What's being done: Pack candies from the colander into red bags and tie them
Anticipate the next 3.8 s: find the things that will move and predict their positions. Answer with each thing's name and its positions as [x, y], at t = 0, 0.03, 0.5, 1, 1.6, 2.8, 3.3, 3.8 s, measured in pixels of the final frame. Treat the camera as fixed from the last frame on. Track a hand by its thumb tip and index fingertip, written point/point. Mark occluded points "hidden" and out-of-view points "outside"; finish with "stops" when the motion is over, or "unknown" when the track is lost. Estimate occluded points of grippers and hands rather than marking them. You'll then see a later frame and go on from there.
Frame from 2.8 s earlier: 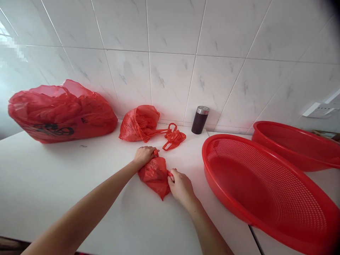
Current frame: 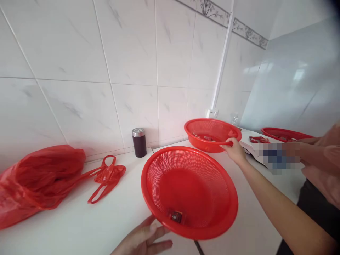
small red plastic bag: [109, 177] [109, 177] [109, 177] [101, 207] outside outside outside outside
red plastic colander: [189, 191] [189, 189] [209, 167] [225, 148] stops
red plastic colander: [212, 135] [214, 131] [203, 143] [187, 194] [179, 179] stops
left hand: [156, 219]/[168, 205] [156, 219]/[168, 205] [137, 186]/[141, 168] [88, 228]/[93, 216] outside outside outside outside
right hand: [221, 144]/[226, 143] [223, 143]/[227, 141] [238, 172]/[243, 160] [220, 225]/[220, 209] outside outside outside outside/[132, 253]

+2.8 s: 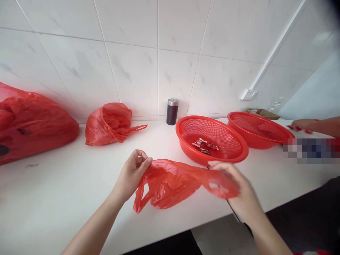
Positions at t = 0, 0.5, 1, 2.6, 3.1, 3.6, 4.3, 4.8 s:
small red plastic bag: [173, 184] [160, 207] [158, 175] hidden hidden [185, 190] [180, 183] [181, 184]
left hand: [151, 157]/[146, 161] [145, 159]/[142, 162] [164, 181]/[167, 180] unknown
right hand: [219, 179]/[217, 176] [188, 189]/[184, 189] [181, 198]/[176, 171] [203, 160]/[195, 140] [201, 147]/[200, 145] [175, 175]/[176, 168] [197, 158]/[195, 150] [195, 137]/[191, 134]

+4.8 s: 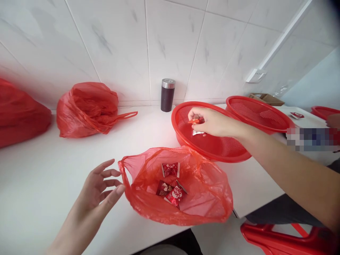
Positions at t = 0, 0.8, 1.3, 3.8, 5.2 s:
small red plastic bag: [175, 188] [163, 193] [157, 198] [124, 239] [119, 203]
left hand: [120, 180]/[114, 161] [108, 198]/[115, 193] [85, 232]/[95, 199] unknown
right hand: [194, 129]/[190, 125] [179, 168]/[169, 166] [174, 184]/[163, 172] unknown

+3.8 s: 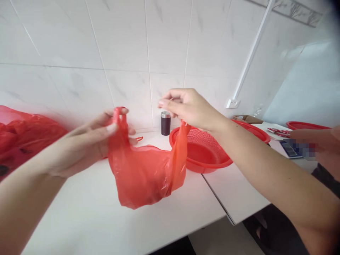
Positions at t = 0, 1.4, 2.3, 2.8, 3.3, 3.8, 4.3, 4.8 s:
small red plastic bag: [149, 174] [141, 178] [141, 177] [143, 183] [146, 174] [147, 176] stops
right hand: [159, 104]/[162, 112] [153, 145]/[148, 143] [169, 154]/[171, 165] [151, 166]/[152, 167] [159, 159]/[159, 160] [160, 161]/[160, 161] [160, 161]/[160, 162] [163, 161]/[162, 160]

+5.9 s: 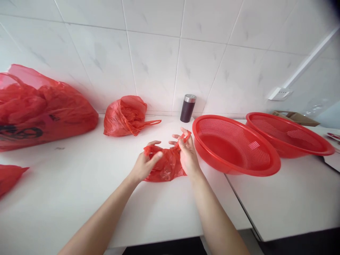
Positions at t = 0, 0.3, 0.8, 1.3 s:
small red plastic bag: [165, 164] [161, 171] [161, 175] [156, 170]
left hand: [160, 151]/[161, 145] [160, 155]/[159, 148] [163, 155]/[168, 153] [147, 144]/[148, 154]
right hand: [182, 138]/[181, 128] [167, 151]/[174, 137] [169, 149]/[171, 141] [179, 144]/[176, 146]

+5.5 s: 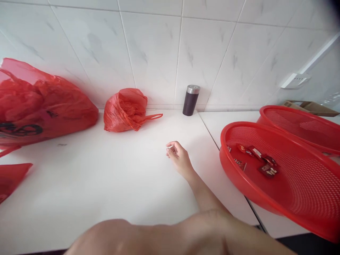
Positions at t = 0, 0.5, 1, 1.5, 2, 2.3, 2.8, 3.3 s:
red bag stuffed with bags: [125, 110] [123, 110] [124, 110] [134, 120] [134, 125] [115, 117] [128, 121] [131, 125]
crumpled red plastic bag: hidden hidden hidden hidden hidden [173, 130] [180, 125] [180, 125]
right hand: [168, 150]/[167, 148] [166, 149]/[165, 148] [146, 112]/[145, 103] [136, 121]/[138, 117] [149, 129]/[145, 125] [172, 119]/[171, 112] [152, 115]/[152, 111] [138, 132]/[134, 130]

